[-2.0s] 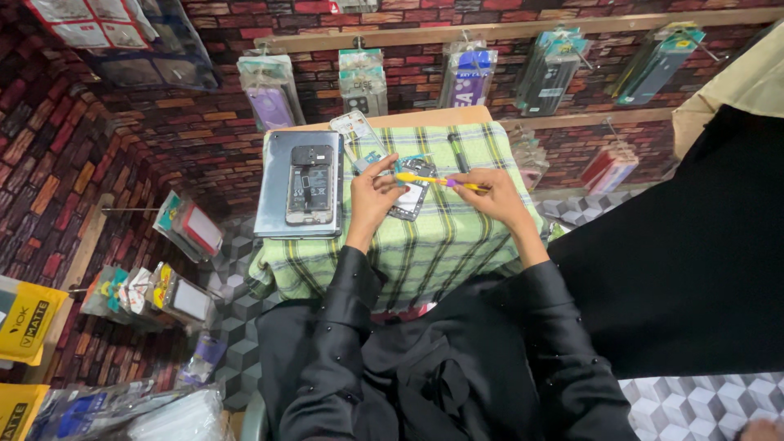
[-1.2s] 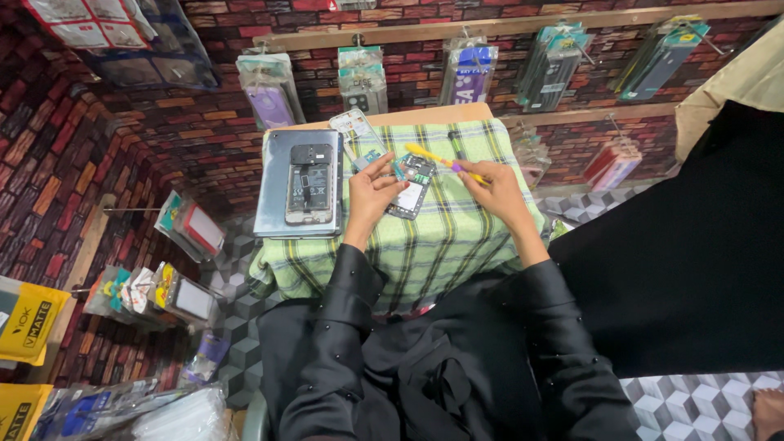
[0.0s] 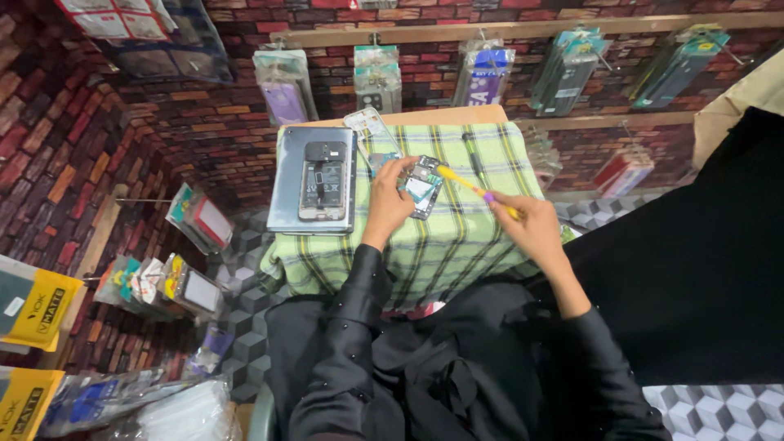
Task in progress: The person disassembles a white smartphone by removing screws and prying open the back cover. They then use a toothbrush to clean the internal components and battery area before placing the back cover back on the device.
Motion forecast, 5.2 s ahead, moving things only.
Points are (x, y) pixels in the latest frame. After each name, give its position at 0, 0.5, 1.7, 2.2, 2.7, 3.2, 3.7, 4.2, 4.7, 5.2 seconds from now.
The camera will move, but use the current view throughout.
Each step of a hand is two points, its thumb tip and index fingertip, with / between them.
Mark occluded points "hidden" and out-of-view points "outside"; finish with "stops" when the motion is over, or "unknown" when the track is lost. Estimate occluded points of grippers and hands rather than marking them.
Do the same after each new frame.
yellow and purple toothbrush: (478, 191) (463, 199) (442, 209) (439, 213) (452, 226) (462, 235) (462, 238) (460, 238) (441, 233) (445, 230)
narrow blue circuit board: (423, 194) (421, 192) (433, 195) (427, 196) (422, 196) (438, 192) (396, 163) stops
left hand: (400, 190)/(416, 157) (408, 189)/(415, 158) (398, 185)/(415, 164) (398, 185)/(415, 164) (398, 187)/(415, 166) (427, 202)/(435, 192) (417, 183)/(421, 180) (385, 176)/(387, 162) (415, 186)/(412, 181) (415, 183)/(413, 178)
right hand: (494, 206)/(496, 194) (477, 215)/(478, 203) (457, 229)/(456, 211) (452, 231)/(453, 217) (466, 246)/(463, 232) (476, 256)/(473, 237) (476, 259)/(473, 240) (474, 260)/(472, 239) (461, 252)/(456, 234) (464, 248)/(457, 232)

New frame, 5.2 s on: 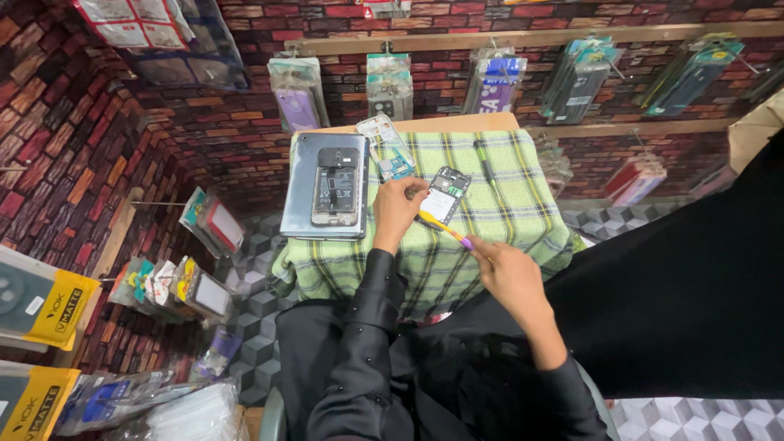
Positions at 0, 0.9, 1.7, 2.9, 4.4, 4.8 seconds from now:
yellow and purple toothbrush: (457, 236) (454, 233) (486, 242) (493, 202) (474, 193) (514, 154)
left hand: (427, 190)/(425, 184) (427, 193)/(425, 188) (427, 196)/(427, 190) (426, 193)/(427, 180) (425, 191)/(426, 177) (409, 185)/(399, 164)
right hand: (476, 255)/(469, 238) (472, 249)/(467, 234) (508, 259)/(501, 243) (509, 219)/(509, 208) (496, 210)/(489, 199) (521, 190)/(524, 160)

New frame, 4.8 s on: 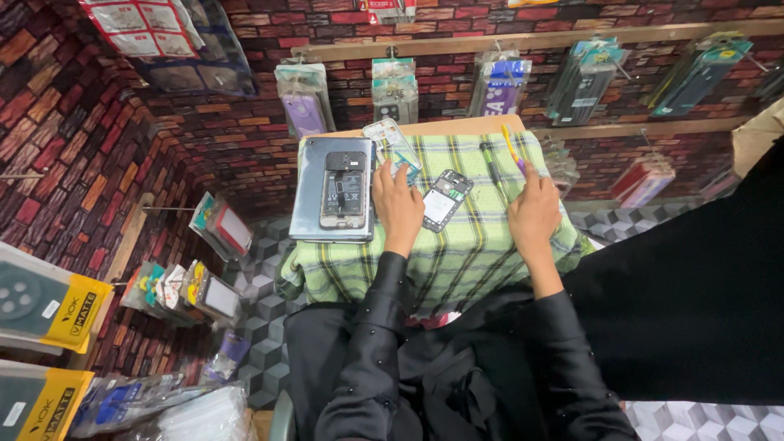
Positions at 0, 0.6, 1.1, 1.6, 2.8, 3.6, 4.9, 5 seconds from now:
narrow blue circuit board: (412, 175) (414, 172) (445, 211) (439, 222) stops
blue motherboard with silver shields: (402, 168) (402, 168) (402, 168) (402, 168) (402, 168) (413, 167) (448, 184) (449, 186)
left hand: (413, 189)/(404, 168) (412, 182)/(412, 169) (428, 217)/(437, 205) (422, 226)/(431, 215) (404, 181)/(406, 161) (399, 176)/(402, 150) (432, 183)/(428, 171) (436, 187)/(432, 173)
right hand: (525, 194)/(528, 164) (513, 190)/(510, 180) (514, 189)/(515, 171) stops

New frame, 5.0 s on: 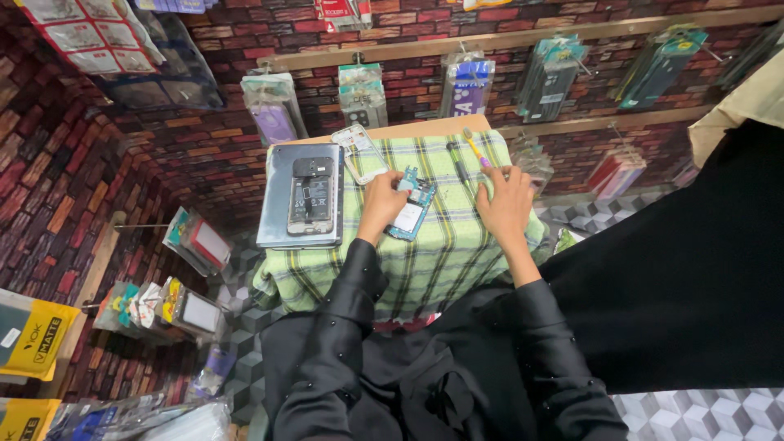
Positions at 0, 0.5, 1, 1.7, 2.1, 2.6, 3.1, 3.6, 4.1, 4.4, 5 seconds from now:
yellow and purple toothbrush: (481, 158) (481, 158) (481, 158) (481, 158) (481, 158) (481, 158) (481, 158) (477, 161) (442, 199) (440, 204) (443, 194)
left hand: (407, 190)/(402, 176) (434, 199)/(403, 169) (429, 198)/(400, 159) (432, 204)/(399, 161) (433, 200)/(399, 156) (431, 198)/(403, 156) (429, 192)/(413, 168) (419, 204)/(409, 182) (418, 209)/(409, 199) stops
right hand: (481, 188)/(487, 169) (481, 187)/(485, 169) (481, 186)/(486, 167) (481, 186)/(487, 168) (482, 186)/(487, 168) (481, 187)/(486, 169) (481, 186)/(485, 169) (493, 180)/(491, 164) (456, 209)/(455, 196) (453, 214)/(449, 202) (453, 208)/(452, 198)

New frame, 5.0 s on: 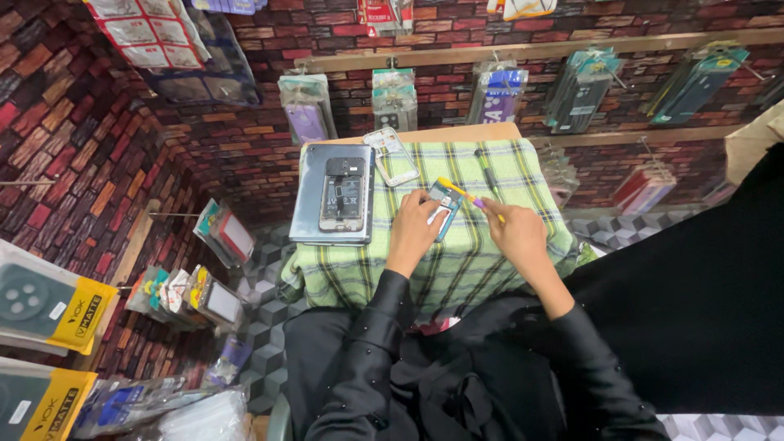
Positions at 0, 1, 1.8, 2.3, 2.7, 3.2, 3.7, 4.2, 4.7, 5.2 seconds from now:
left hand: (445, 213)/(438, 205) (511, 381)/(502, 380) (477, 245)/(462, 244) (455, 222)/(428, 195) stops
right hand: (481, 212)/(480, 203) (486, 208)/(485, 199) (486, 212)/(484, 202) (484, 216)/(481, 205) (486, 216)/(487, 206) (477, 213)/(479, 204) (483, 213)/(484, 206) (477, 214)/(477, 206) (478, 222)/(478, 213) (485, 229)/(484, 217)

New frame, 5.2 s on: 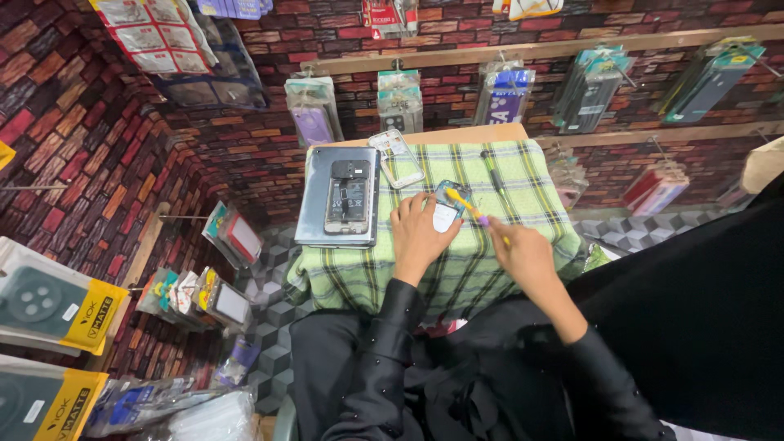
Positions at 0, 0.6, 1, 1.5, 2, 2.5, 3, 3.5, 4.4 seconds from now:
yellow and purple toothbrush: (477, 214) (487, 219) (492, 218) (495, 237) (495, 237) (503, 235) (484, 252) stops
left hand: (460, 222)/(433, 196) (459, 222)/(432, 196) (459, 223)/(432, 195) (435, 200)/(424, 180) (437, 235)/(432, 183) (435, 236)/(435, 186) (432, 224)/(434, 186) (419, 228)/(437, 188) (418, 223)/(440, 193)
right hand: (490, 231)/(489, 218) (503, 235)/(501, 224) (507, 235)/(504, 221) (514, 253)/(510, 240) (513, 252)/(507, 238) (521, 251)/(517, 236) (508, 267)/(499, 249) stops

